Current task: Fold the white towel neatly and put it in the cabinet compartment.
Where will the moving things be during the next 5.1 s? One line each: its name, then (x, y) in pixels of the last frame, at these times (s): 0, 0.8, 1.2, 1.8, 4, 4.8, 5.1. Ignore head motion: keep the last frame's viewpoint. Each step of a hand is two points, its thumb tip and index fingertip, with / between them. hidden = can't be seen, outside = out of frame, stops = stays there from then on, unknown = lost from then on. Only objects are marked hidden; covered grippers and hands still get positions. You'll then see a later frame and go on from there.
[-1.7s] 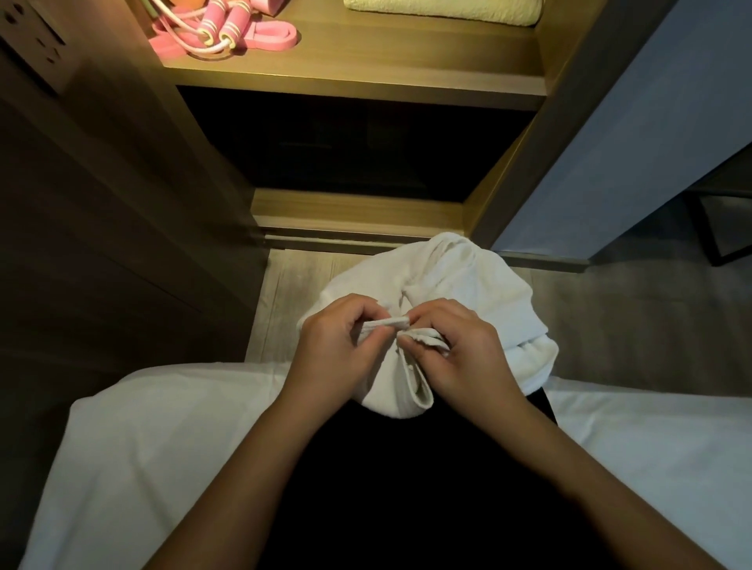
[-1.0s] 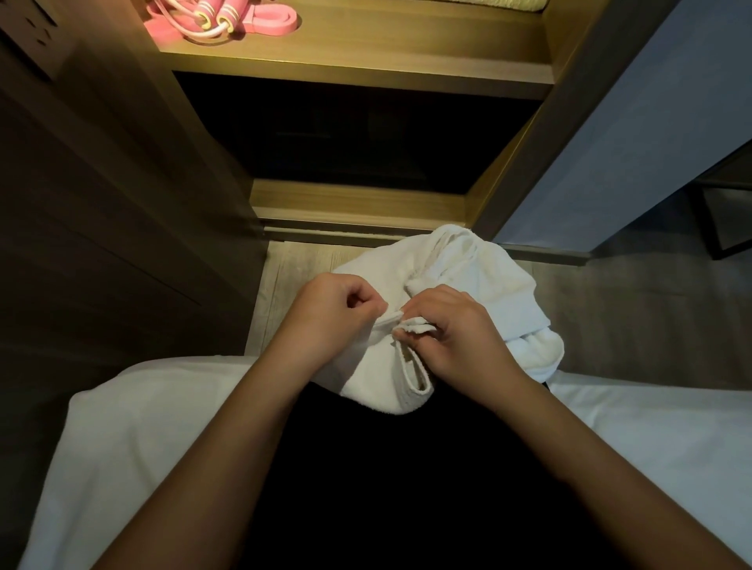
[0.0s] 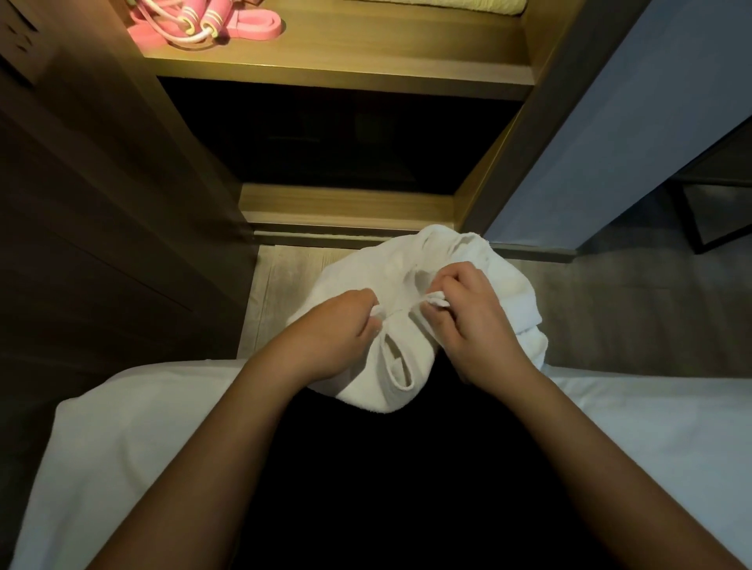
white towel: (409, 300) (418, 144) (411, 89) (436, 176) (375, 170) (441, 175) (428, 184)
left hand: (379, 311)/(375, 316) outside outside outside outside outside outside
right hand: (424, 298)/(426, 298) outside outside outside (543, 334)/(556, 330) outside/(567, 5) outside

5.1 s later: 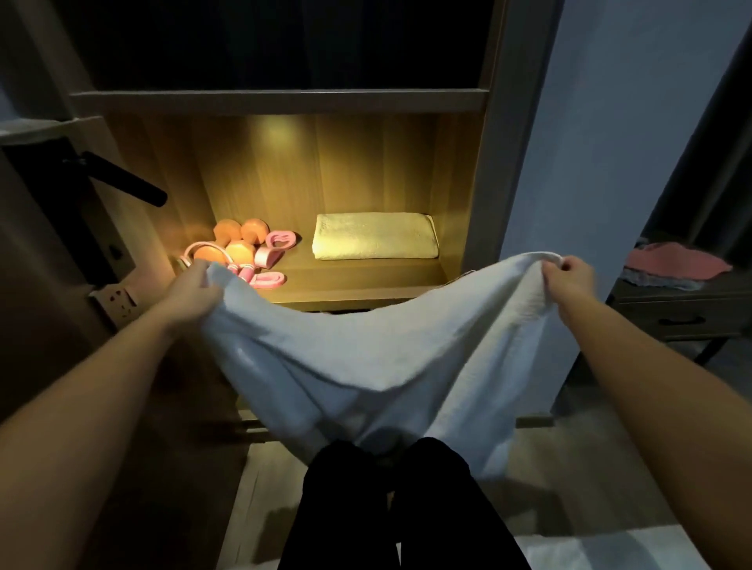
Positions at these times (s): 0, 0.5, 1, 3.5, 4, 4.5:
white towel: (382, 370) (376, 343) (371, 357) (398, 418) (389, 428) (383, 435)
left hand: (222, 283)/(219, 276) (165, 238)/(164, 242) (159, 262)/(161, 266) unknown
right hand: (545, 264)/(543, 268) (594, 247)/(592, 259) (589, 255)/(590, 268) (412, 290)/(386, 304) unknown

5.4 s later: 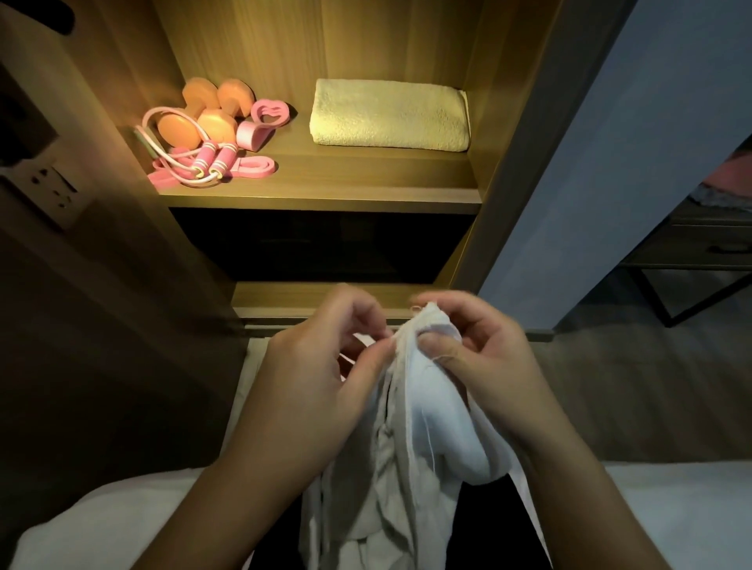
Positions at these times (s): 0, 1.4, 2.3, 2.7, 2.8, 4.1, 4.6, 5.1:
white towel: (405, 447) (407, 473) (442, 170) (514, 199) (514, 200) (510, 231) (547, 205) (476, 184)
left hand: (396, 340)/(395, 332) (380, 560)/(379, 557) outside (306, 133)/(308, 136) (283, 103)/(278, 113) (355, 198)/(337, 158) (374, 201)/(391, 158) outside
right hand: (411, 338)/(412, 304) (458, 343)/(444, 344) outside outside outside outside outside outside

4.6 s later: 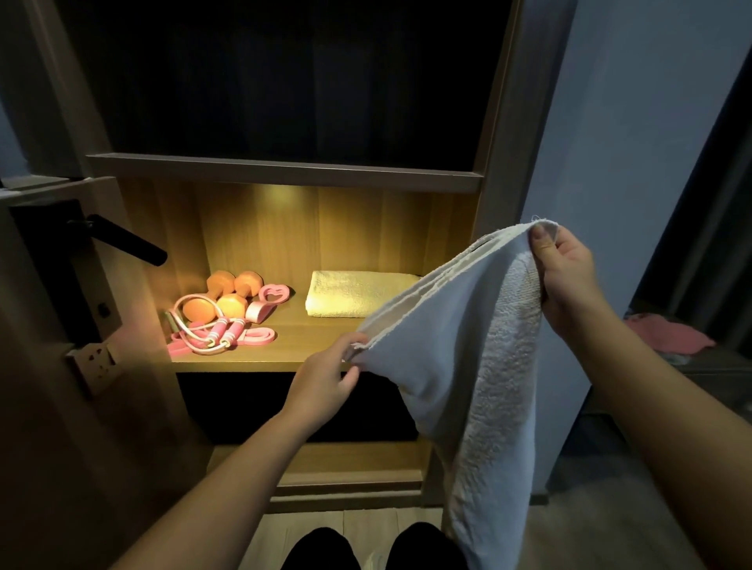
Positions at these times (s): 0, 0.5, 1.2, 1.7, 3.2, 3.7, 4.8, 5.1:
white towel: (476, 370) (427, 356) (443, 381) (432, 397) (366, 374) (369, 371) (385, 418) outside
left hand: (357, 368)/(369, 338) (345, 225)/(346, 227) (358, 336)/(368, 330) (364, 341)/(349, 338) (277, 240)/(272, 257) (286, 245)/(284, 259) (218, 261)/(243, 277) outside
right hand: (535, 223)/(519, 228) (557, 203)/(550, 216) (521, 231)/(520, 248) (507, 239)/(506, 250) (462, 251)/(470, 257) (462, 246)/(468, 268) (560, 256)/(549, 274) outside

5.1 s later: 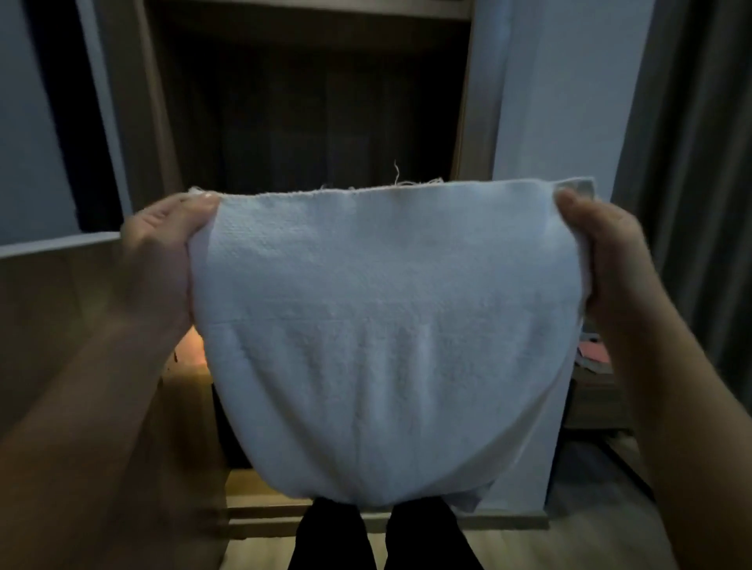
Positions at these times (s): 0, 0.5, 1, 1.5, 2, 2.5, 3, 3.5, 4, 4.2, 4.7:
white towel: (388, 335) (386, 458) (382, 514) outside outside outside outside outside (375, 557) (378, 551) (379, 563)
left hand: (214, 197)/(232, 217) (254, 303)/(261, 305) (301, 389)/(297, 410) (317, 473)/(307, 501) (306, 466)/(302, 477) (310, 489)/(293, 514) (304, 476)/(291, 495) (304, 503)/(296, 531) (294, 535)/(290, 562) (286, 529)/(288, 549) outside
right hand: (557, 198)/(526, 214) (511, 308)/(494, 317) (453, 400)/(455, 414) (441, 472)/(444, 496) (449, 459)/(451, 465) (447, 488)/(456, 501) (443, 467)/(451, 476) (443, 491)/(447, 518) (445, 510)/(442, 540) (464, 516)/(448, 545) (489, 568)/outside

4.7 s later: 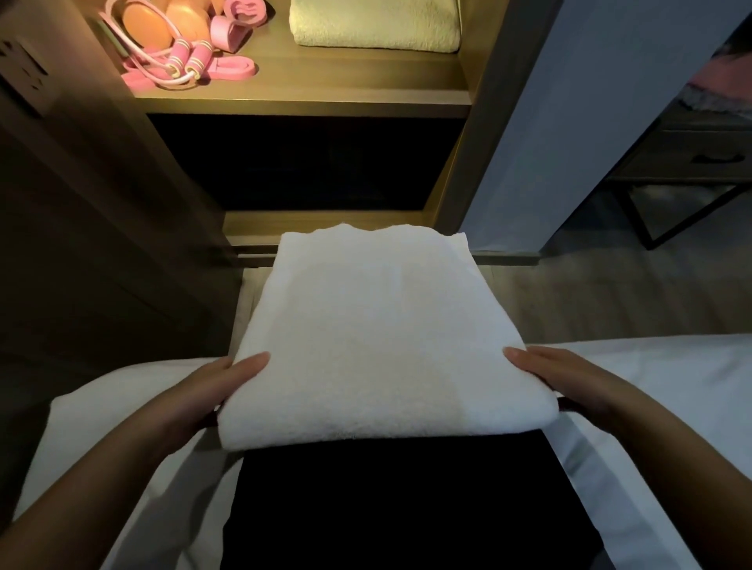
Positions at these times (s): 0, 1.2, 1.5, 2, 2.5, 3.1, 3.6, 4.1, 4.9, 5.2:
white towel: (382, 337) (381, 316) (381, 312) (381, 315) (384, 324) (383, 329) stops
left hand: (264, 357)/(267, 363) (262, 348)/(254, 339) (246, 327)/(249, 334) (252, 316)/(251, 326) (262, 335)/(262, 352) (273, 332)/(265, 349) (295, 277)/(284, 295) (292, 268)/(290, 298) (302, 245)/(288, 275) (301, 239)/(284, 257)
right hand: (504, 350)/(494, 360) (519, 352)/(509, 346) (518, 344)/(511, 355) (506, 321)/(506, 351) (517, 352)/(509, 377) (504, 325)/(508, 335) (483, 263)/(472, 276) (471, 266)/(463, 291) (453, 250)/(460, 272) (454, 237)/(464, 254)

